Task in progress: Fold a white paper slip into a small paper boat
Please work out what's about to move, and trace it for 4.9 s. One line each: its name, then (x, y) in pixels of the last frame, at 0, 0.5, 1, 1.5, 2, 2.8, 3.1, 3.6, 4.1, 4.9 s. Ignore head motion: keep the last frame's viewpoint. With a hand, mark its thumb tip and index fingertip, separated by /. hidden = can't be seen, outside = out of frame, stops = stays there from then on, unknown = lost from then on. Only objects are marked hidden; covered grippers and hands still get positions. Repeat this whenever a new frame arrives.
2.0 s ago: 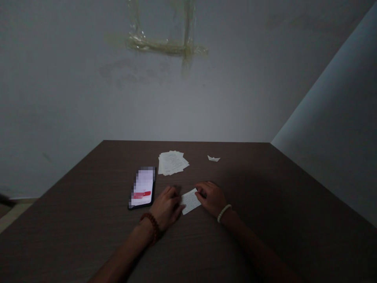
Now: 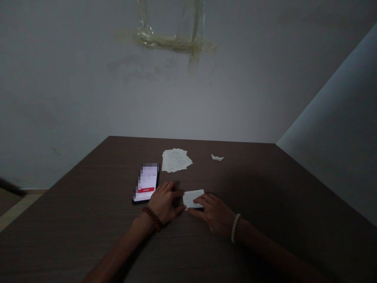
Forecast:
white paper slip: (193, 199) (193, 198) (194, 199) (195, 199) (194, 198) (195, 199) (194, 198) (200, 189) stops
left hand: (184, 207)/(184, 194) (184, 207)/(184, 195) (185, 207)/(184, 194) (184, 207)/(184, 194) (184, 207)/(185, 194) (184, 207)/(184, 195) (184, 206)/(184, 194) (182, 196)/(185, 192) (183, 214)/(200, 203) (186, 203)/(195, 193)
right hand: (202, 219)/(186, 209) (204, 219)/(189, 209) (212, 218)/(197, 207) (219, 216)/(204, 206) (207, 226)/(196, 222) (215, 225)/(201, 212) (219, 221)/(209, 216) (213, 221)/(201, 215) stops

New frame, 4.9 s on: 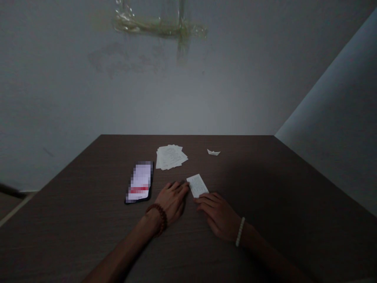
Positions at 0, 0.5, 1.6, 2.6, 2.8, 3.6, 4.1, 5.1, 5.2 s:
white paper slip: (197, 186) (195, 186) (190, 189) (191, 191) (190, 191) (188, 185) stops
left hand: (182, 201)/(191, 190) (184, 192)/(188, 184) (184, 195)/(186, 182) (178, 202)/(186, 196) (179, 203)/(187, 194) (184, 193)/(181, 177) (183, 193)/(180, 177) (175, 194)/(179, 180) (176, 194)/(179, 180)
right hand: (209, 218)/(197, 213) (210, 217)/(198, 214) (195, 196)/(192, 184) (203, 201)/(193, 196) (199, 201)/(190, 194) (192, 193)/(195, 188) (193, 193)/(199, 191) (200, 191)/(200, 190) (199, 190)/(200, 187)

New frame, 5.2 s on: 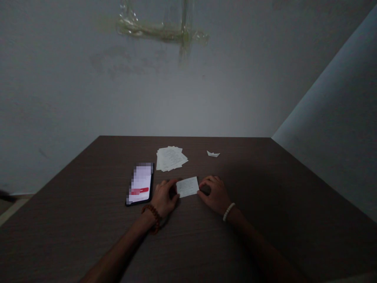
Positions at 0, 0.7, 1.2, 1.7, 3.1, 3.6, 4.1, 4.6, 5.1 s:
white paper slip: (187, 187) (188, 189) (186, 181) (192, 180) (190, 188) (190, 193) (189, 193) (192, 195) (191, 191)
left hand: (176, 196)/(180, 182) (179, 195)/(181, 178) (179, 187)/(180, 182) (183, 188)/(181, 185) (183, 189)/(183, 185) (182, 189)/(184, 189) (181, 189)/(184, 187) (192, 208)/(191, 189) (185, 197)/(189, 193)
right hand: (199, 192)/(200, 189) (199, 190)/(198, 184) (200, 183)/(202, 185) (200, 181)/(199, 183) (196, 188)/(197, 187) stops

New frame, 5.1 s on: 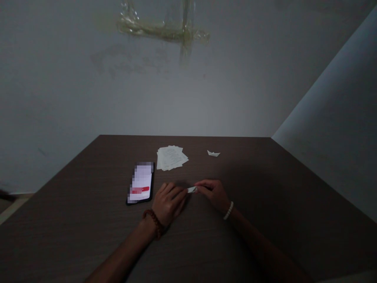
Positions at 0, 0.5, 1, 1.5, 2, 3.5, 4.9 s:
white paper slip: (191, 190) (192, 194) (192, 197) (192, 198) (192, 198) (193, 201) (191, 204)
right hand: (197, 187)/(195, 187) (195, 189)/(193, 187) (194, 191)/(192, 189) (193, 191)/(193, 191) (193, 191)/(193, 191) (192, 193)/(193, 194) (194, 195)/(195, 196)

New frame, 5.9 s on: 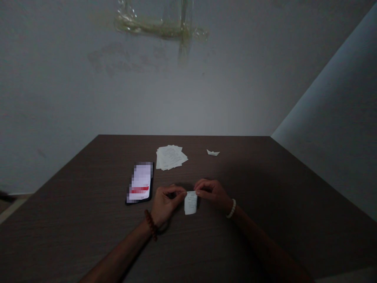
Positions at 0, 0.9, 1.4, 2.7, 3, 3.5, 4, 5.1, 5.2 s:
left hand: (187, 192)/(188, 197) (183, 194)/(185, 199) (184, 196)/(186, 198) (186, 199)/(184, 199) (186, 198)/(185, 199) (186, 198)/(184, 200) (186, 198)/(184, 200) (187, 214)/(185, 196) (188, 215)/(186, 196)
right hand: (196, 192)/(197, 195) (193, 193)/(193, 195) (192, 197)/(190, 196) (195, 198)/(195, 197) (196, 198)/(196, 198) (195, 196)/(194, 195) (196, 199)/(195, 196) (198, 213)/(195, 196) (198, 212)/(195, 196)

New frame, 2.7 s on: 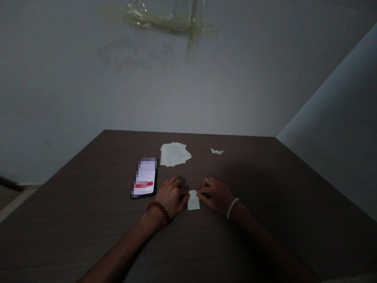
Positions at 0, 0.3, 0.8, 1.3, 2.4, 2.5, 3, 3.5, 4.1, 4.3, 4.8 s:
left hand: (189, 195)/(187, 196) (189, 194)/(187, 196) (189, 195)/(186, 196) (189, 194)/(187, 196) (189, 210)/(188, 192) (190, 211)/(188, 192) (190, 205)/(189, 206) (189, 200)/(189, 202) stops
right hand: (197, 195)/(197, 194) (198, 195)/(198, 195) (197, 193)/(196, 192) (198, 196)/(197, 193) (200, 210)/(197, 193) (200, 209)/(197, 193) (198, 189)/(199, 185) (197, 189)/(197, 189) (201, 192)/(192, 190) (203, 193)/(194, 191) (211, 196)/(202, 193)

